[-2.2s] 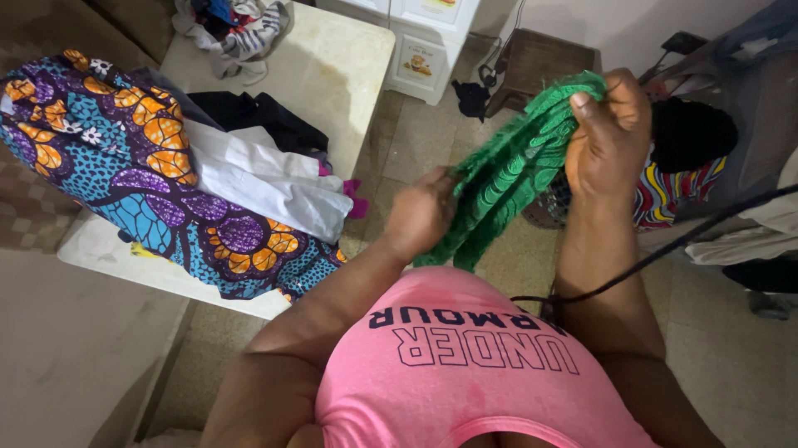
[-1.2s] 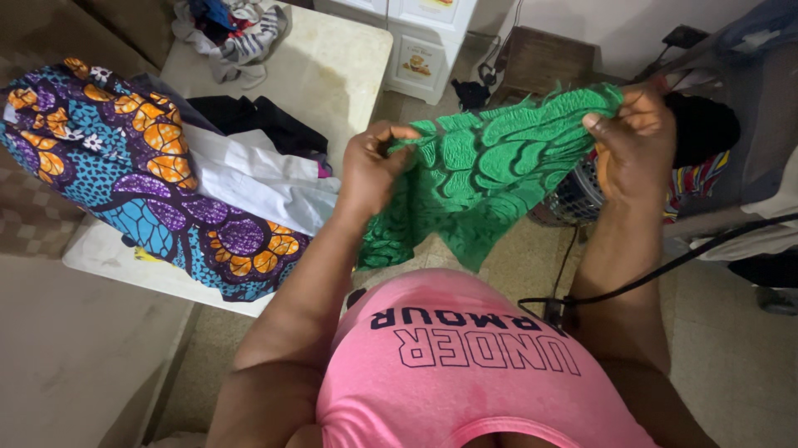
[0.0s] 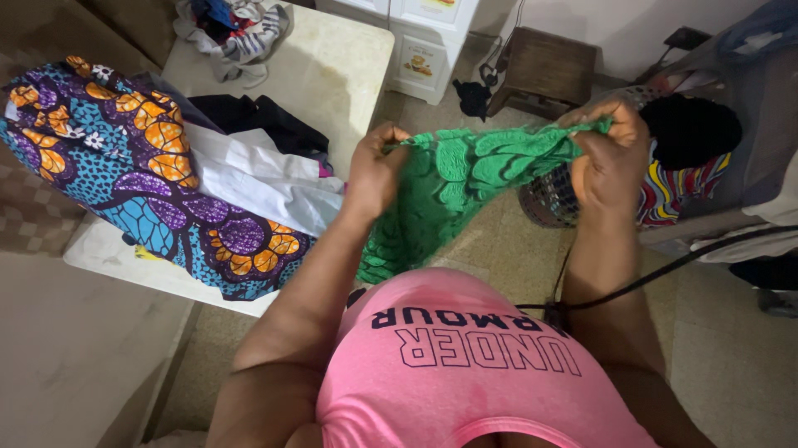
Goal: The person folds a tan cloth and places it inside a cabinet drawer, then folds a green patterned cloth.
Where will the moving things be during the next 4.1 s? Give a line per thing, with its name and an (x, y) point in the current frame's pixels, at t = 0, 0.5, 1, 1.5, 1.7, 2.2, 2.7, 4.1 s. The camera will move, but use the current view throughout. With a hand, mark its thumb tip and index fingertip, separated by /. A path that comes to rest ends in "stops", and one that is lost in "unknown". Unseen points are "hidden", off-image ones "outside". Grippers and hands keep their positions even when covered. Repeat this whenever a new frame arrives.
green patterned cloth: (455, 180) (463, 183) (479, 197) (484, 201) (487, 198) (476, 198) (477, 216) (513, 172)
left hand: (408, 148)/(411, 148) (427, 154)/(426, 158) (458, 161)/(455, 158) (471, 176)/(470, 160) (470, 180)/(469, 164) (456, 157)/(458, 151) (467, 167)/(468, 152) (437, 170)/(443, 166)
right hand: (576, 135)/(588, 118) (576, 137)/(579, 114) (512, 150)/(508, 124) (492, 157)/(493, 148) (499, 154)/(500, 145) (489, 161)/(491, 135) (477, 178)/(473, 168) (588, 104)/(593, 98)

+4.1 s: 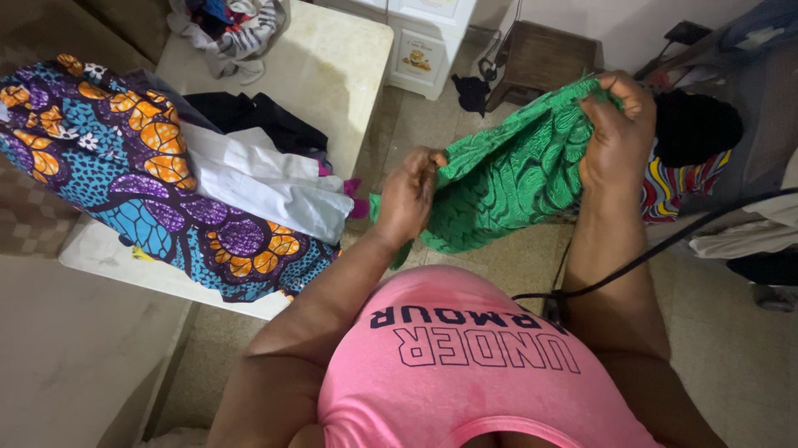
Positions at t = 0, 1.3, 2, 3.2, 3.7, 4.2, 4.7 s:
green patterned cloth: (511, 168) (497, 176) (497, 176) (482, 204) (509, 176) (523, 164) (511, 160)
left hand: (434, 167)/(441, 162) (425, 145)/(417, 148) (425, 162)/(426, 155) (488, 145)/(480, 145) (462, 189)/(458, 163) (417, 171)/(411, 159) (397, 131)/(401, 134)
right hand: (587, 98)/(592, 92) (579, 112)/(586, 100) (574, 124)/(577, 114) (499, 155)/(499, 137) (576, 116)/(583, 98) (618, 105)/(632, 91) (621, 114)/(635, 94)

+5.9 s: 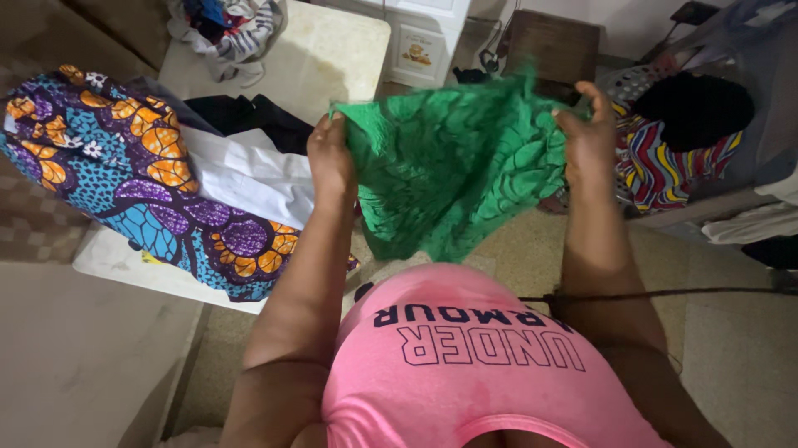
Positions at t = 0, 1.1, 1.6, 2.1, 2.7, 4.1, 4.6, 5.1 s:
green patterned cloth: (449, 162) (465, 147) (432, 144) (409, 130) (416, 123) (429, 142) (442, 138) (437, 134)
left hand: (339, 114)/(350, 121) (450, 147)/(452, 164) (424, 143)/(435, 156) (400, 143)/(409, 149) (399, 144)/(413, 148) (406, 147)/(418, 153) (405, 148)/(414, 160) (418, 147)/(426, 168)
right hand: (558, 114)/(576, 89) (521, 105)/(494, 99) (470, 148)/(464, 110) (433, 183)/(431, 145) (428, 174)/(427, 149) (460, 138)/(464, 133) (493, 119)/(499, 113) (479, 120)/(486, 117)

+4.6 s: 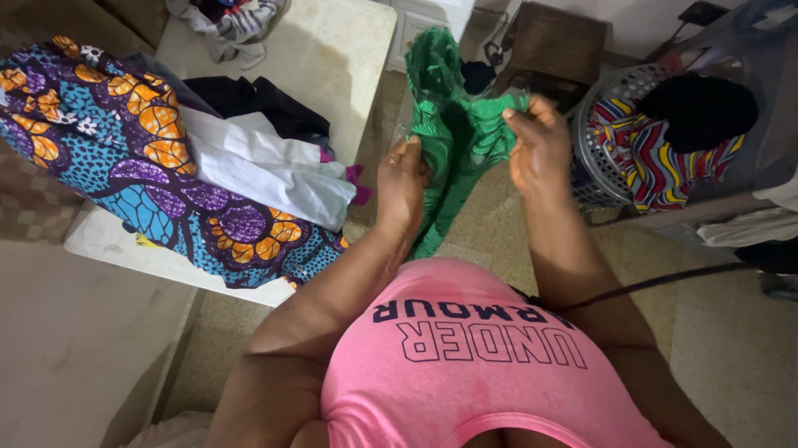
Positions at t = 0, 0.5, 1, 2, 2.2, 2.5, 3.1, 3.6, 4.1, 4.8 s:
green patterned cloth: (454, 131) (450, 126) (427, 122) (420, 114) (421, 114) (422, 114) (416, 112) (416, 138) (443, 171) (433, 185)
left hand: (415, 139)/(424, 152) (429, 139)/(437, 160) (435, 141)/(447, 154) (437, 144)/(452, 150) (438, 144)/(451, 142) (438, 145)/(449, 145) (419, 138)/(431, 125) (401, 139)/(413, 149) (394, 134)/(408, 141) (378, 119)/(385, 128)
right hand: (507, 113)/(514, 107) (493, 114)/(501, 110) (456, 133)/(460, 126) (448, 142)/(449, 127) (448, 139)/(449, 128) (447, 140)/(448, 125) (444, 163)/(431, 119) (484, 128)/(475, 110) (501, 144)/(483, 117) (504, 181)/(497, 165)

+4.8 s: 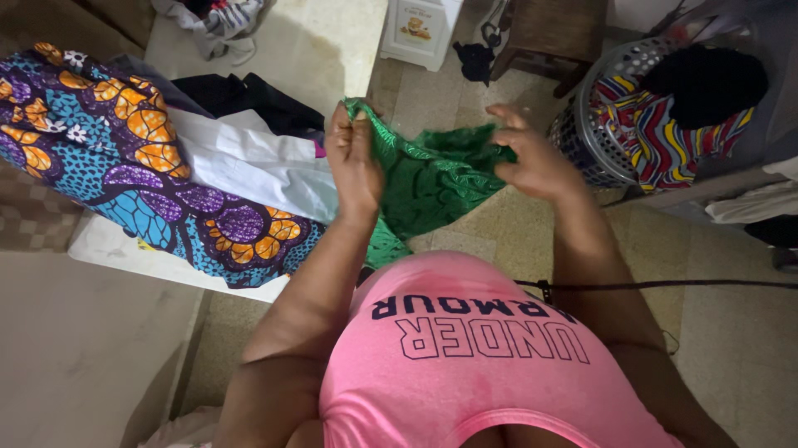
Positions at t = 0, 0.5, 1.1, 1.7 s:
green patterned cloth: (424, 177) (408, 161) (404, 158) (450, 119)
left hand: (363, 112)/(370, 121) (322, 97)/(336, 99) (300, 89)/(313, 95) (311, 47)/(310, 59)
right hand: (498, 170)/(490, 153) (493, 174)/(504, 152) (513, 142)/(522, 136) (596, 73)/(611, 82)

